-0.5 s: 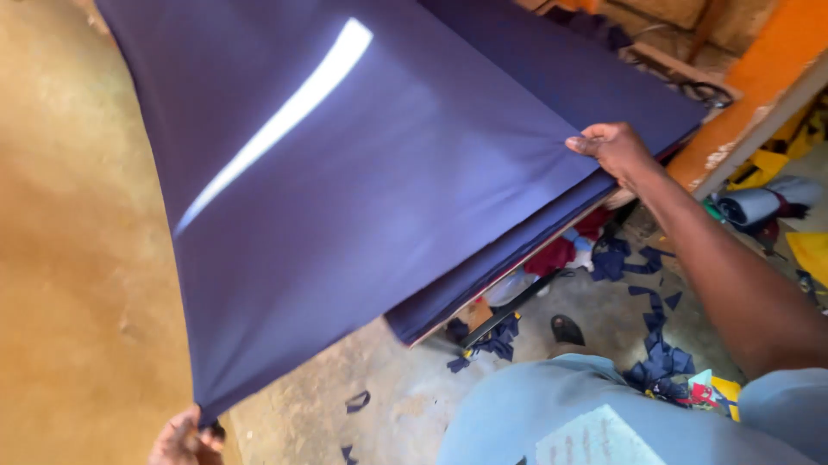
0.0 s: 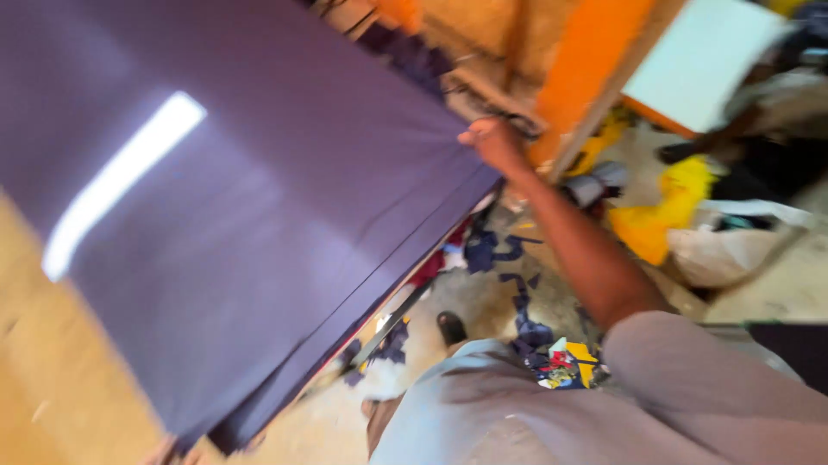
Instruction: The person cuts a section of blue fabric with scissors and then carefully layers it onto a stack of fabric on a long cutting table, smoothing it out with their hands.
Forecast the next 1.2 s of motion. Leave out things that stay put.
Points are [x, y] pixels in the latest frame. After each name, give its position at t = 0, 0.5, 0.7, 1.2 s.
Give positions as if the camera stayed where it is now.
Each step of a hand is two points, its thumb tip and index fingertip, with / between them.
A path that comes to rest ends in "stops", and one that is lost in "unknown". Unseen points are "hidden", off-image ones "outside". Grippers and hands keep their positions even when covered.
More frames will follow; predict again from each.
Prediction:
blue fabric sheet: [220, 181] [267, 188] [272, 193] [300, 217]
left hand: [175, 438]/[193, 418] [201, 410]/[198, 420] [204, 412]/[199, 424] [212, 422]/[207, 435]
right hand: [464, 137]/[486, 145] [478, 127]/[488, 120] [484, 133]/[488, 125] [497, 143]/[503, 138]

